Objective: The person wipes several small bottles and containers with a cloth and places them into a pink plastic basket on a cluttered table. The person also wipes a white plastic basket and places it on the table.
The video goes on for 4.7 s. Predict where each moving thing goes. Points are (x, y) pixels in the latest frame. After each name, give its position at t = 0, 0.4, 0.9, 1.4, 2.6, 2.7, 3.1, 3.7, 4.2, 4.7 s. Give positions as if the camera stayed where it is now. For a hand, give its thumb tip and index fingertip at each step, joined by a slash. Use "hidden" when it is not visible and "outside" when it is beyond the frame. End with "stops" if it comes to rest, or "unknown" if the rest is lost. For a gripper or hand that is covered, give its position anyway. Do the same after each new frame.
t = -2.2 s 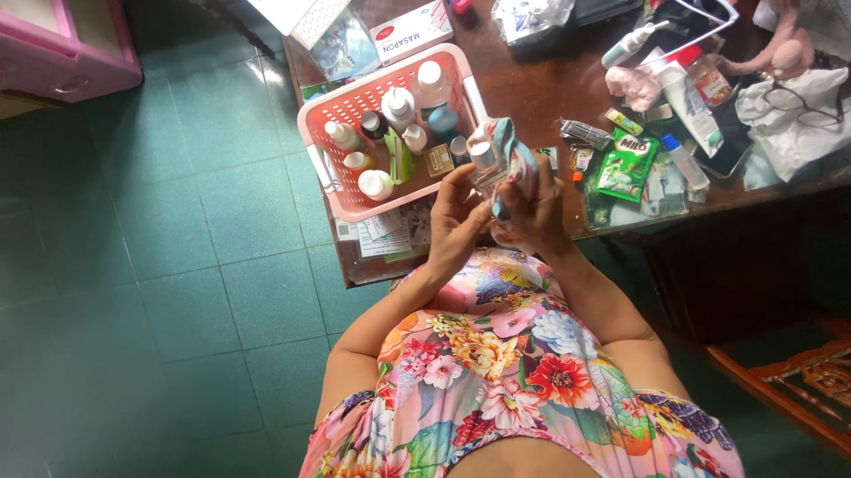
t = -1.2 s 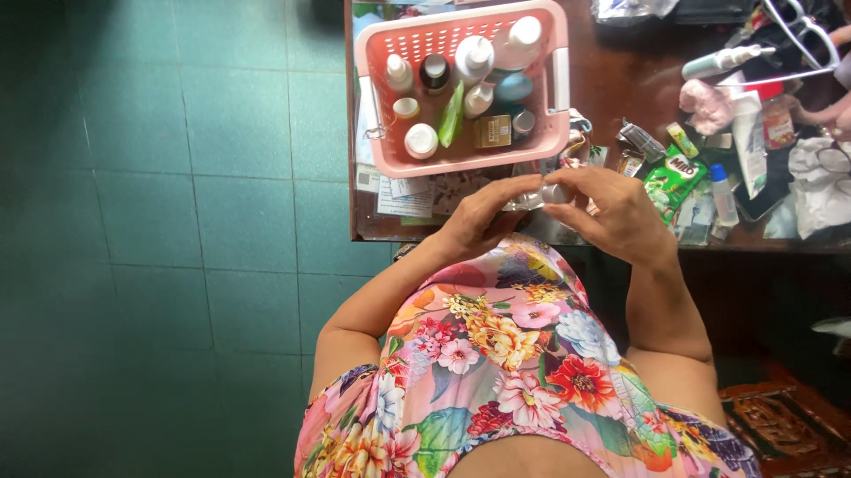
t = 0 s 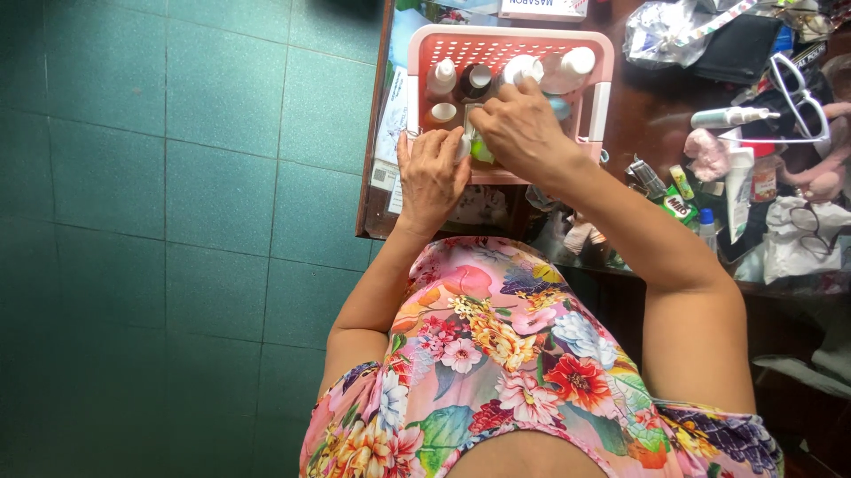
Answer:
floral cloth: (574, 228) (574, 228) (574, 228) (574, 228) (574, 228) (574, 228) (574, 228) (636, 170) (608, 171) (595, 167)
pale blue spray bottle with white nozzle: (729, 117) (729, 117) (729, 117) (729, 117) (779, 110) (760, 144) (665, 189) (614, 154) (646, 147) (633, 147)
pink plastic basket: (508, 104) (508, 104) (508, 104) (569, 114) (536, 18) stops
left hand: (466, 158)/(459, 129) (469, 156)/(457, 129) (473, 158)/(460, 128) (476, 187)/(469, 164) (609, 234)/(617, 209) (621, 231)/(619, 198) (628, 221)/(625, 192) (595, 189)/(585, 160) (608, 191)/(615, 151) (597, 191)/(613, 151)
right hand: (486, 121)/(493, 125) (480, 120)/(481, 126) (497, 140)/(498, 135) (631, 185)/(637, 169) (737, 113)/(748, 95) (725, 145)/(733, 125) (683, 181)/(675, 152) (643, 156)/(649, 144) (636, 165)/(660, 115) (604, 167)/(640, 121)

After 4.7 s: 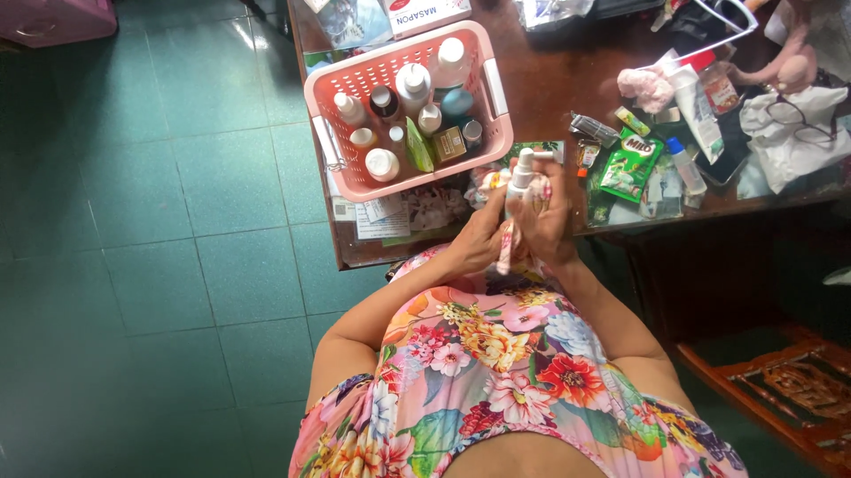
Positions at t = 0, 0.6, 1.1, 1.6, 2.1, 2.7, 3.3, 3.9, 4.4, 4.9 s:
floral cloth: (508, 199) (508, 190) (532, 156) (548, 166) stops
pale blue spray bottle with white nozzle: (519, 183) (518, 191) (495, 168) (463, 178) (368, 141) (370, 168) (399, 184) stops
pink plastic basket: (408, 110) (408, 110) (408, 110) (408, 110) (408, 110) (408, 110) (408, 110) (434, 138) (456, 144) (461, 144)
bottle with wide white cap: (382, 165) (382, 165) (382, 165) (382, 165) hidden hidden (401, 155) (429, 181) stops
white Masapon box: (427, 12) (427, 12) (427, 12) (427, 12) (427, 12) (427, 12) (427, 12) (427, 12) (474, 21) (504, 37)
left hand: (515, 220)/(522, 182) (513, 229)/(516, 194) (493, 203)/(488, 167) (467, 194)/(455, 164) (363, 163)/(352, 138) (360, 166)/(350, 140) (363, 169)/(333, 145) (369, 162)/(340, 140) (394, 171)/(379, 149) (395, 171)/(385, 154)
right hand: (510, 200)/(537, 153) (523, 170)/(535, 143) (543, 150)/(541, 123) (473, 187)/(473, 164) (388, 147)/(379, 134) (364, 171)/(369, 160) (393, 167)/(384, 152) (524, 162)/(524, 136) (498, 65)/(499, 9) (500, 74)/(506, 21)

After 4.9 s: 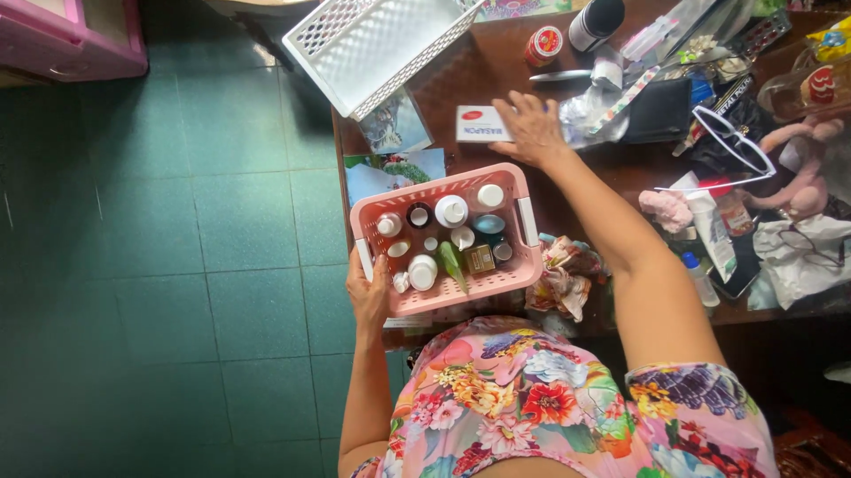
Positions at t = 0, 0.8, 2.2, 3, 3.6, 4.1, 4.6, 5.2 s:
pink plastic basket: (445, 239) (435, 238) (361, 96) (300, 96) (300, 96) (300, 96) (300, 96) (360, 97)
white Masapon box: (492, 123) (450, 160) stops
white plastic basket: (379, 46) (363, 38) (622, 183) (389, 286) (393, 253) (420, 244) (417, 251) (411, 256)
white squeeze tube with green end: (713, 235) (713, 235) (713, 235) (713, 235) (713, 235) (718, 188) (680, 158) (710, 252)
left hand: (382, 259)/(373, 240) (385, 263)/(370, 237) (303, 123)/(288, 103) (241, 218)/(237, 213) (305, 277)/(286, 263) (371, 278)/(348, 263) (399, 259)/(380, 242) (389, 146)/(380, 112)
right hand: (492, 147)/(496, 99) (435, 68)/(402, 30) (642, 238)/(627, 232) (420, 300)/(428, 306) (482, 270)/(481, 267) (675, 203)/(694, 180) (698, 165)/(695, 154) (756, 276)/(763, 266)

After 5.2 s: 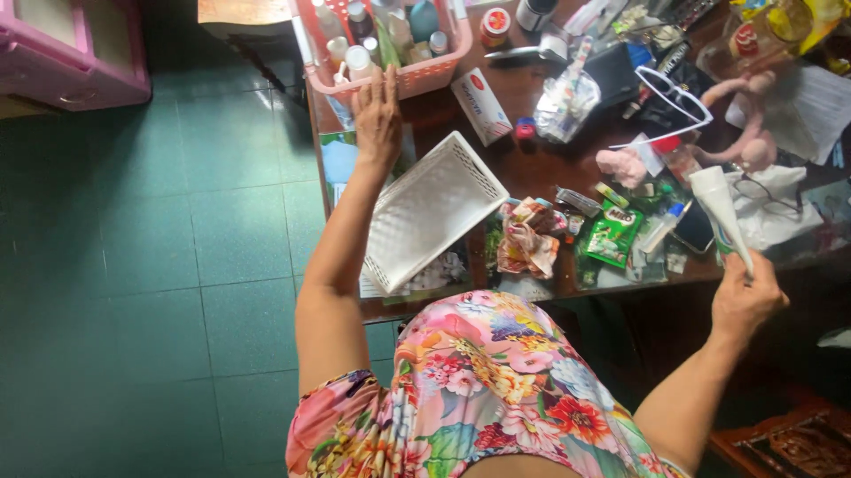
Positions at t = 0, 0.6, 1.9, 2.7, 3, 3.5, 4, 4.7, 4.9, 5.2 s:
floral cloth: (531, 236) (531, 236) (531, 236) (531, 236) (531, 236) (531, 236) (531, 236) (489, 203) (486, 186) (463, 206)
pink plastic basket: (382, 36) (359, 47) (472, 110) stops
white squeeze tube with green end: (721, 215) (569, 155) outside outside (335, 16) (321, 58) (136, 65) (512, 200) (522, 212) (486, 213)
left hand: (392, 105)/(390, 65) (395, 116)/(395, 104) (410, 38)/(397, 29) (425, 34)/outside (359, 19)/outside (336, 73)/(309, 45) (99, 86)/(97, 86) (456, 187)/(457, 188) (479, 203)/(477, 203) (422, 187)/(425, 187)
right hand: (734, 257)/(740, 248) (624, 187)/(631, 179) outside outside (477, 71)/(513, 98) (574, 203)/(575, 216) (542, 194)/(546, 183) (467, 244)/(494, 201) (472, 212)/(490, 174) (457, 240)/(471, 211)

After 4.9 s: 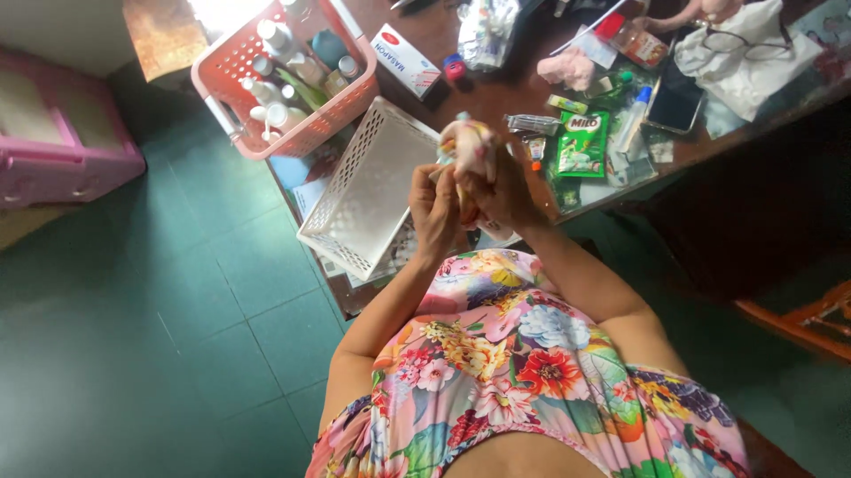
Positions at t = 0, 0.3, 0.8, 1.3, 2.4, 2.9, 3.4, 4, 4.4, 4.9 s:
floral cloth: (469, 153) (450, 174) (448, 180) (496, 181) (519, 163) (529, 163) (523, 200) (535, 183) (540, 179) (531, 186)
white squeeze tube with green end: (445, 162) (420, 173) (411, 175) (442, 174) (443, 172) (469, 172) (465, 172) (465, 187) (459, 178) (430, 157)
left hand: (449, 167)/(449, 169) (394, 158)/(398, 158) (379, 156)/(385, 158) (430, 150)/(430, 130) (370, 145)/(392, 123) (428, 162)/(412, 141) (449, 163)/(428, 161) (438, 144)/(454, 133) (481, 155)/(488, 149) (431, 126)/(450, 119)
right hand: (454, 180)/(472, 139) (436, 208)/(451, 179) (458, 211)/(438, 191) (500, 211)/(497, 208) (503, 198)/(512, 185) (515, 147)/(513, 177) (477, 204)/(483, 189) (528, 179)/(528, 151) (525, 177)/(530, 151) (519, 179)/(531, 155)

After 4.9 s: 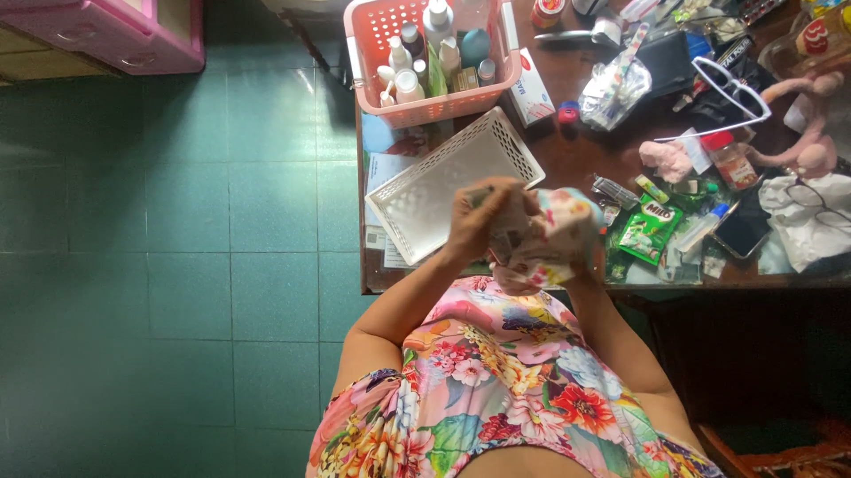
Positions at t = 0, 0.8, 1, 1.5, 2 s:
floral cloth: (548, 239) (528, 236) (563, 237) stops
white squeeze tube with green end: (497, 212) (337, 67) (349, 57) (371, 52) (372, 69)
left hand: (506, 185)/(521, 180) (313, 32)/(316, 31) (324, 10)/(320, 43) (356, 13)/(355, 24) (360, 59)/(363, 53)
right hand: (543, 233)/(554, 212) (507, 224)/(506, 191) (470, 230)/(467, 195) (468, 229)/(473, 221) (467, 226)/(472, 220)

